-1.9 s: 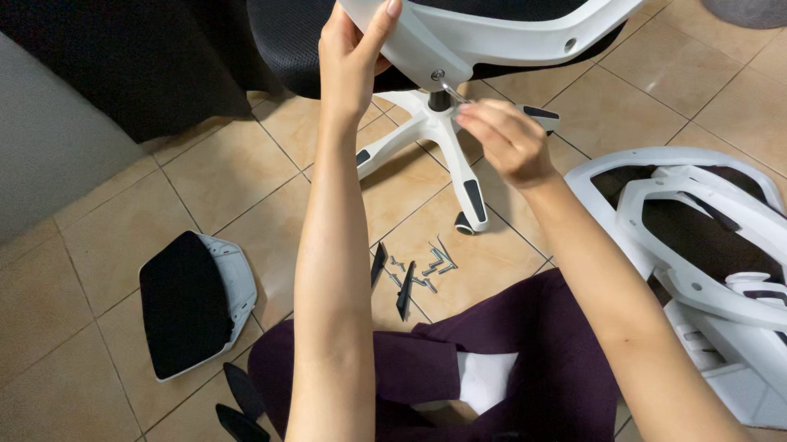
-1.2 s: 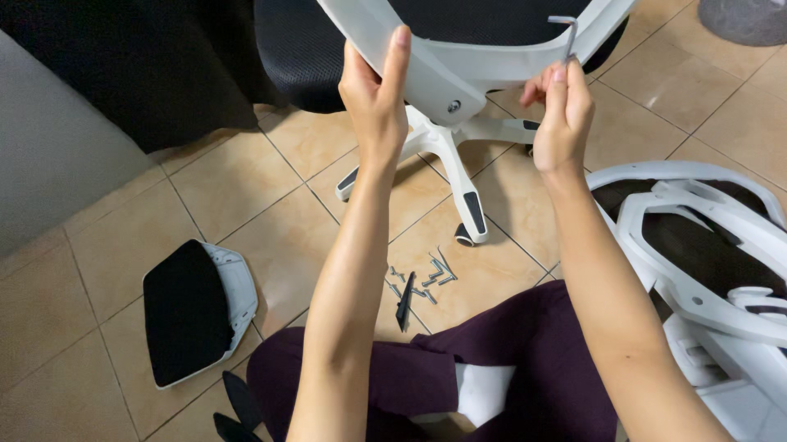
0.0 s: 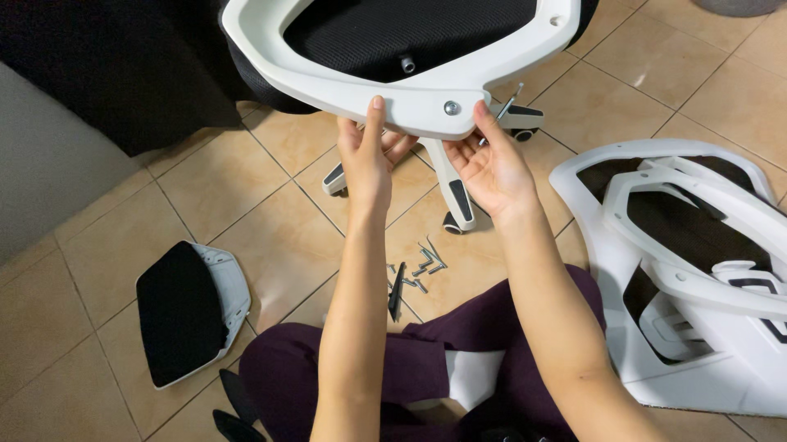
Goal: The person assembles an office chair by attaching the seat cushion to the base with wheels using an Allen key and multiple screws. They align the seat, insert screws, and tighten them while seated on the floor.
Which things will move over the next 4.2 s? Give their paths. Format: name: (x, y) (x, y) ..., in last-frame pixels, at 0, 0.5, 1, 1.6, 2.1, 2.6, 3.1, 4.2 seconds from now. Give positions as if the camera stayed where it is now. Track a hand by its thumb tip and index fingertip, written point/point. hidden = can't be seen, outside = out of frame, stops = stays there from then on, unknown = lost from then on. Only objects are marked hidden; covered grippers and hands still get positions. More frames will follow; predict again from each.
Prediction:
white plastic armrest frame: (400, 61) (405, 60) (402, 63) (398, 57) (396, 52) (386, 14) (501, 47) outside
silver Allen key: (509, 102) (531, 93) (519, 89) (481, 141) (539, 163) (570, 61) (642, 211) outside
silver screw: (451, 108) (451, 108) (440, 100) (418, 273) hidden hidden hidden hidden
left hand: (372, 102)/(375, 96) (456, 121)/(442, 90) (457, 99)/(437, 86) (417, 272)/(412, 269) (354, 189)/(359, 178) (350, 89)/(294, 92) (444, 144)/(387, 114) (677, 225)/(624, 187)
right hand: (483, 108)/(466, 105) (489, 104)/(476, 102) (473, 100)/(481, 115) (498, 117)/(474, 124) (517, 154)/(504, 161) (522, 44)/(515, 52) (605, 179)/(615, 163) outside

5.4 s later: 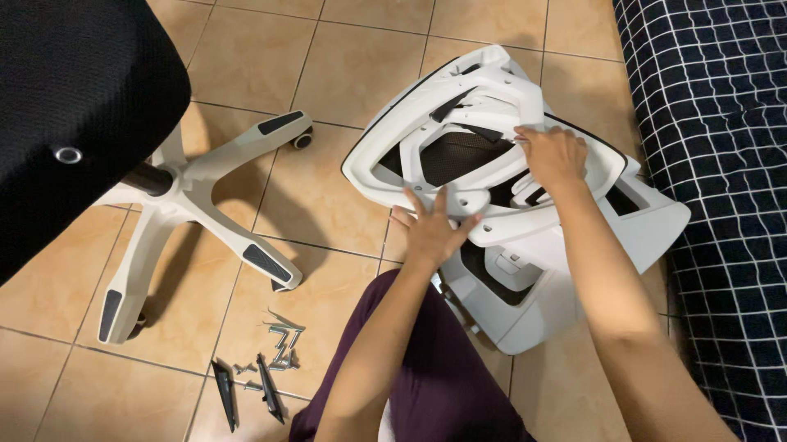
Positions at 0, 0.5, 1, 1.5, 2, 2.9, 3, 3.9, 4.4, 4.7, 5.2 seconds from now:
white plastic armrest frame: (445, 135) (450, 141) (463, 172) stops
silver Allen key: (521, 139) (459, 178) hidden hidden hidden hidden hidden hidden (329, 318) (316, 322) (310, 301)
office chair seat with wheeled base: (80, 104) (80, 104) (80, 104) (126, 128) (153, 177) (150, 278) (171, 271) (173, 262) (204, 241) (198, 242) (205, 256)
left hand: (483, 219)/(439, 187) (449, 232)/(425, 191) (138, 296)/(21, 232) outside outside outside/(72, 438) (113, 419)/(100, 408) (133, 367)/(140, 361) (176, 353)/(181, 364) (195, 349)/(212, 348) (187, 348)/(217, 371)
right hand: (521, 146)/(518, 134) (449, 177)/(449, 182) (259, 251)/(242, 270) (181, 172)/(164, 177) (214, 167)/(203, 172) (47, 121)/(59, 97) (60, 143)/(68, 116) (68, 199)/(93, 176) (313, 325)/(318, 319) (304, 331)/(307, 320) (293, 316)/(322, 316)

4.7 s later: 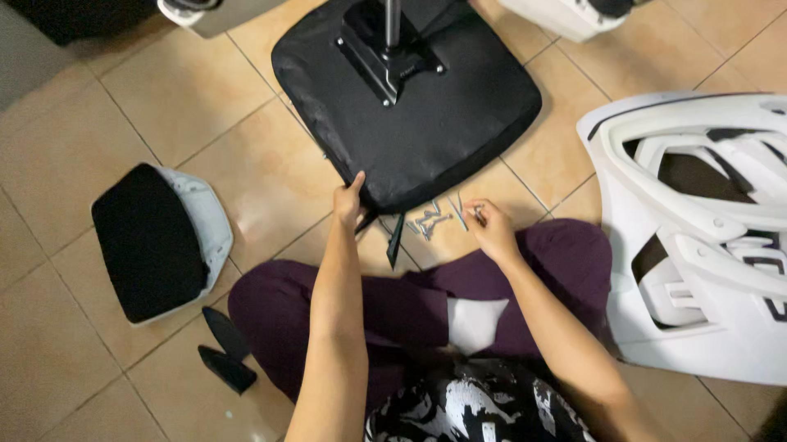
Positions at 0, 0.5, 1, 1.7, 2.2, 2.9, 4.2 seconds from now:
silver Allen key: (477, 214) (468, 196) (495, 123) (458, 137) (426, 150) hidden hidden
office chair seat with wheeled base: (406, 92) (414, 103) (410, 49) (410, 84) (427, 95) (413, 91) (416, 90)
left hand: (361, 173)/(364, 181) (365, 167)/(361, 200) (312, 89)/(290, 94) (352, 169)/(330, 186) (392, 192)/(360, 198) (406, 207)/(365, 163) (409, 206)/(378, 165)
right hand: (465, 213)/(468, 207) (449, 199)/(466, 214) (471, 120)/(490, 117) (531, 135)/(529, 135) (426, 154)/(431, 151) (392, 129)/(397, 121) (391, 133)/(392, 109)

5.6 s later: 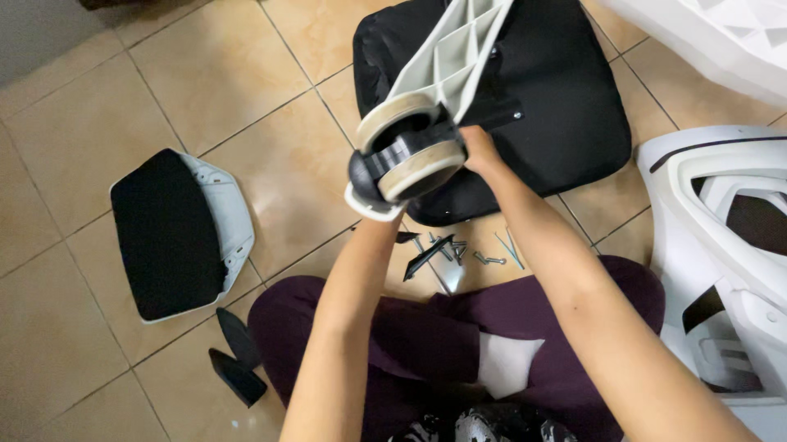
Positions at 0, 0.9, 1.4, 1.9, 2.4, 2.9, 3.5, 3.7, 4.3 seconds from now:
silver Allen key: hidden (447, 146) (429, 105) (419, 128) (436, 154) (442, 170) (451, 150) (447, 148) (435, 140)
left hand: (431, 167)/(415, 145) (435, 146)/(426, 144) (426, 109)/(425, 100) (407, 136)/(423, 110) (430, 162)/(420, 160) (428, 171)/(421, 169) (421, 185)/(415, 163) (440, 185)/(422, 151) (323, 130)/(287, 104)
right hand: (443, 138)/(442, 129) (457, 148)/(458, 150) (462, 147)/(466, 145) (464, 147)/(467, 144) (464, 142)/(468, 141) (453, 173)/(454, 165) (455, 153)/(456, 151) stops

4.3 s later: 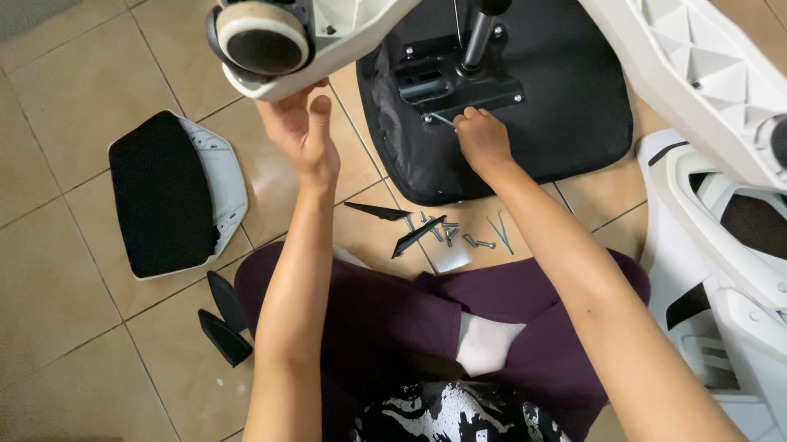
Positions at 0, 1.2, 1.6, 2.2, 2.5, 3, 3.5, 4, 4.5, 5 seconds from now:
silver Allen key: (443, 119) (455, 127) (456, 123) (453, 127) (454, 132) (456, 133) (467, 122) (460, 116) (450, 125) (437, 135)
office chair seat with wheeled base: (492, 86) (486, 81) (490, 80) (492, 81) (494, 79) (488, 85) (498, 83) (498, 80) (507, 81) (505, 84)
left hand: (325, 96)/(290, 67) (429, 172)/(381, 136) (437, 149)/(438, 113) (414, 140)/(405, 118) (383, 128)/(365, 118) (385, 131)/(373, 122) (423, 155)/(378, 131) (425, 151)/(380, 131) (424, 155)/(383, 128) (415, 160)/(392, 125)
right hand: (461, 130)/(462, 130) (467, 143)/(472, 143) (477, 132)/(476, 131) (459, 141)/(464, 146) (455, 147)/(457, 146) (461, 150)/(468, 150) (488, 125)/(502, 127) (471, 105)/(482, 120) (433, 107)/(435, 104) (421, 143)/(437, 133)

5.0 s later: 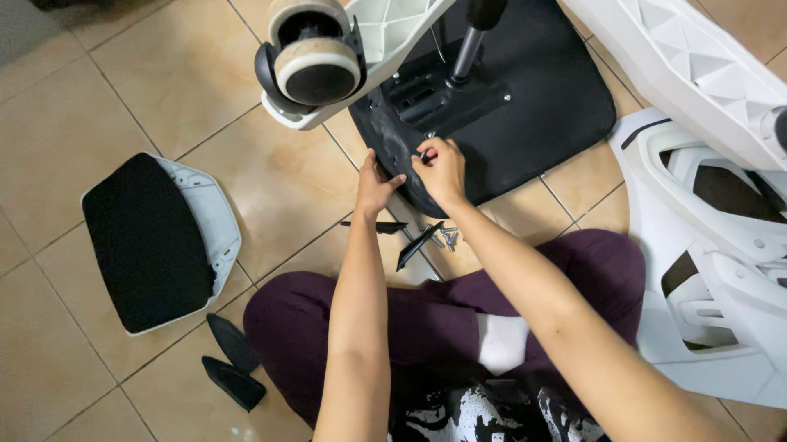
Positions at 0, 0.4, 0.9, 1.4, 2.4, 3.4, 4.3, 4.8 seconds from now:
silver Allen key: (427, 150) (450, 141) (443, 130) (444, 129) (448, 125) hidden (450, 123) hidden
right hand: (412, 160)/(426, 148) (463, 150)/(463, 142) (452, 114)/(466, 115) (414, 131)/(412, 126) (464, 111)/(468, 116) (400, 136)/(412, 137) (465, 109)/(472, 113) (432, 97)/(435, 97)

